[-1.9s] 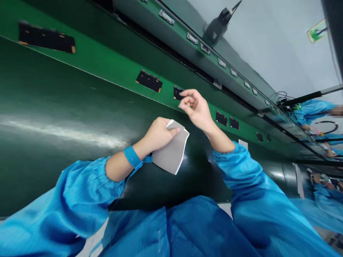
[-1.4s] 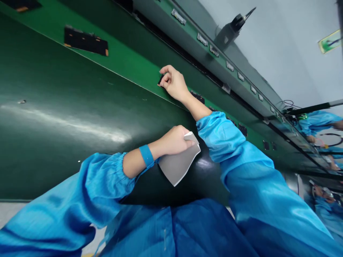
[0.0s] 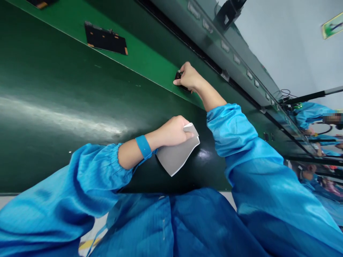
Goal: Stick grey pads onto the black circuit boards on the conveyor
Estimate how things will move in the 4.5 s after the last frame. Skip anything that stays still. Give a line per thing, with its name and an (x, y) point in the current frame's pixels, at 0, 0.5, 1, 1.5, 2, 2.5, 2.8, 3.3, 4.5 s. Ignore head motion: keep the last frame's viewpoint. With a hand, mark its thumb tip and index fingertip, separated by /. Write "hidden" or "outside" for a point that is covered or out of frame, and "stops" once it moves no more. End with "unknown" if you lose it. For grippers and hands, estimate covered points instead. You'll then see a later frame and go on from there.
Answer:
sheet of grey adhesive pads: (178, 151) (176, 152) (176, 152) (175, 155) (174, 157) (174, 158) (173, 157) (173, 157) (178, 137)
left hand: (192, 135)/(187, 138) (192, 137)/(186, 139) (192, 137)/(186, 140) (190, 141)/(186, 143) (190, 143)/(185, 145) (190, 143)/(185, 146) (189, 143)/(184, 145) (188, 143)/(182, 143) (189, 122)/(182, 123)
right hand: (174, 84)/(178, 71) (185, 79)/(189, 70) (192, 79)/(192, 80) (150, 65)/(153, 68) (138, 73)/(142, 76) (152, 68)/(153, 71) (158, 74)/(156, 75) (162, 76)/(163, 80) (193, 121)/(194, 123)

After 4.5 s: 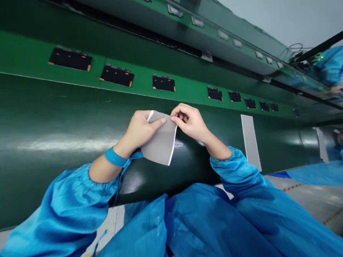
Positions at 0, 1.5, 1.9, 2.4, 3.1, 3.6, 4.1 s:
sheet of grey adhesive pads: (160, 139) (162, 152) (162, 153) (161, 154) (162, 153) (162, 153) (162, 150)
left hand: (166, 120)/(162, 124) (172, 131)/(169, 137) (172, 132)/(165, 139) (173, 132)/(166, 139) (173, 133)/(171, 138) (173, 133)/(171, 139) (172, 129)/(168, 135)
right hand: (171, 118)/(173, 120) (141, 82)/(137, 69) (145, 85)/(140, 72) (152, 88)/(145, 73) (131, 79)/(130, 81) (142, 83)/(140, 83) (150, 86)/(149, 84)

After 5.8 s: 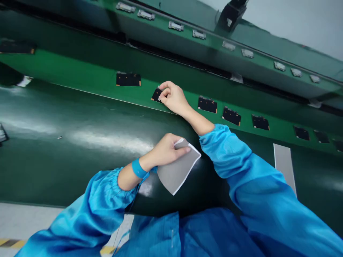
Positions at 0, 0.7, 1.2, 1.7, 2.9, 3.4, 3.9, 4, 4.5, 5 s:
sheet of grey adhesive pads: (177, 168) (177, 172) (177, 173) (175, 174) (172, 141) (176, 147) (176, 151) (176, 152) (175, 153) (180, 162)
left hand: (191, 149)/(183, 153) (193, 155)/(188, 159) (193, 158)/(187, 161) (192, 159)/(185, 163) (174, 123)/(169, 124) (181, 131)/(172, 137) (181, 135)/(172, 142) (182, 135)/(172, 142) (181, 135)/(173, 143) (185, 139)/(178, 145)
right hand: (161, 98)/(160, 91) (166, 101)/(160, 91) (161, 96)/(163, 88) (150, 92)/(149, 93) (180, 122)/(180, 122) (184, 127)/(183, 128) (185, 129)/(185, 129) (184, 129)/(182, 125) (184, 130)/(181, 125) (180, 117)/(182, 110)

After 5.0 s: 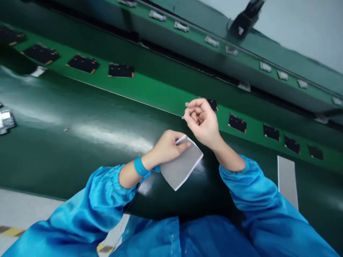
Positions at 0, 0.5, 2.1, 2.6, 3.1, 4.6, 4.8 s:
sheet of grey adhesive pads: (181, 163) (173, 185) hidden (178, 187) (175, 187) (173, 148) (173, 148)
left hand: (188, 140)/(179, 146) (192, 172)/(182, 169) unknown
right hand: (183, 117)/(186, 111) (117, 79)/(109, 64) (98, 79)/(105, 78) (107, 83)/(110, 79) (116, 84)/(117, 81) (179, 126)/(179, 127) (179, 127)/(179, 128)

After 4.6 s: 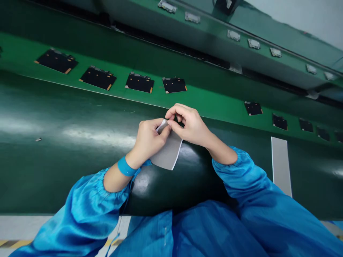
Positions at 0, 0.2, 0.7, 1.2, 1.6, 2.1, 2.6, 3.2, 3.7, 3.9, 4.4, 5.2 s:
sheet of grey adhesive pads: (167, 146) (166, 146) (167, 141) (170, 142) (165, 142) (165, 145) (170, 164) (172, 170) (171, 170) stops
left hand: (170, 127)/(165, 135) (170, 126)/(165, 136) (172, 122)/(168, 124) (176, 128)/(170, 125) (173, 128)/(166, 129) (174, 130)/(167, 131) (186, 149)/(183, 152) (188, 156)/(185, 159) (187, 155)/(185, 158) (187, 156)/(185, 159) (186, 156)/(183, 160) (188, 157)/(183, 161)
right hand: (171, 122)/(170, 123) (170, 123)/(171, 125) (185, 121)/(188, 112) (182, 125)/(183, 117) (184, 126)/(182, 118) (184, 128)/(181, 120) (150, 89)/(147, 66) (145, 96)/(142, 78) (152, 97)/(148, 83) (155, 98)/(152, 84) (165, 100)/(164, 80) (148, 90)/(148, 89)

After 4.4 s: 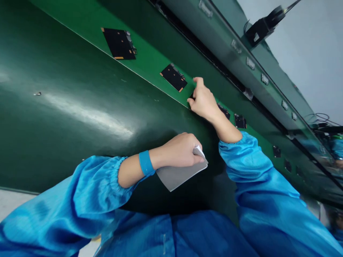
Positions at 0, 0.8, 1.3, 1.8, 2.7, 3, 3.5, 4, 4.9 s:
sheet of grey adhesive pads: (181, 170) (179, 171) (179, 171) (183, 143) (183, 144) (183, 145) (176, 162) stops
left hand: (201, 160)/(197, 163) (202, 161)/(197, 164) (201, 160)/(196, 164) (197, 129)/(187, 132) (195, 131)/(187, 132) (196, 131)/(187, 133) (198, 152)/(192, 153) stops
right hand: (186, 100)/(192, 81) (175, 84)/(176, 84) (181, 91)/(184, 89) (200, 115)/(198, 119) (201, 129)/(201, 126) (203, 128)/(203, 121) (174, 81)/(179, 69) (178, 84)/(185, 75) (190, 93)/(197, 86)

